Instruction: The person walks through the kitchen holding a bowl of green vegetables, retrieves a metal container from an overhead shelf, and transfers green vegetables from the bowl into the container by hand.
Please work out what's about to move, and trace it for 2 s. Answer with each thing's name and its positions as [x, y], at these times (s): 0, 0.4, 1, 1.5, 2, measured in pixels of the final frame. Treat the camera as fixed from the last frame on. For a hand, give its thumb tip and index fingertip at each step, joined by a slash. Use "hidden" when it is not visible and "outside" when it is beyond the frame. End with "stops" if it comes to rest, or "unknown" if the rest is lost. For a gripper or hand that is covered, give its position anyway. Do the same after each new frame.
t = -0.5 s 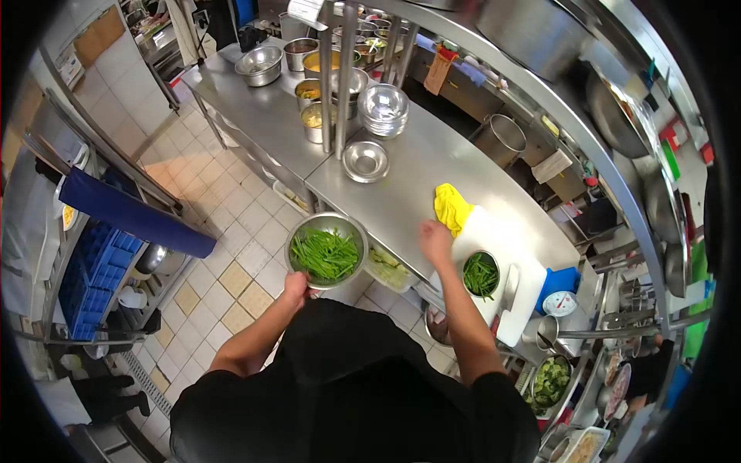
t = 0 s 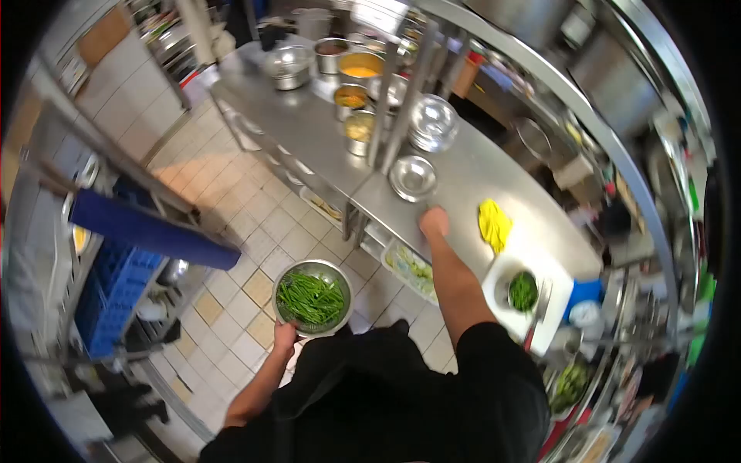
large steel bowl of green vegetables: [313, 297] [341, 271] [413, 279] [340, 295] [263, 282]
small metal container of green vegetables: [521, 291] [521, 291] [517, 293] [514, 290] [404, 229]
left hand: [296, 324]/[294, 313] [323, 299]/[320, 284] [387, 301]/[387, 294] [335, 328]/[328, 317] [262, 311]/[258, 302]
right hand: [428, 212]/[429, 214] [517, 276]/[517, 276] [538, 310]/[528, 316] [533, 294]/[539, 293] [421, 237]/[428, 234]

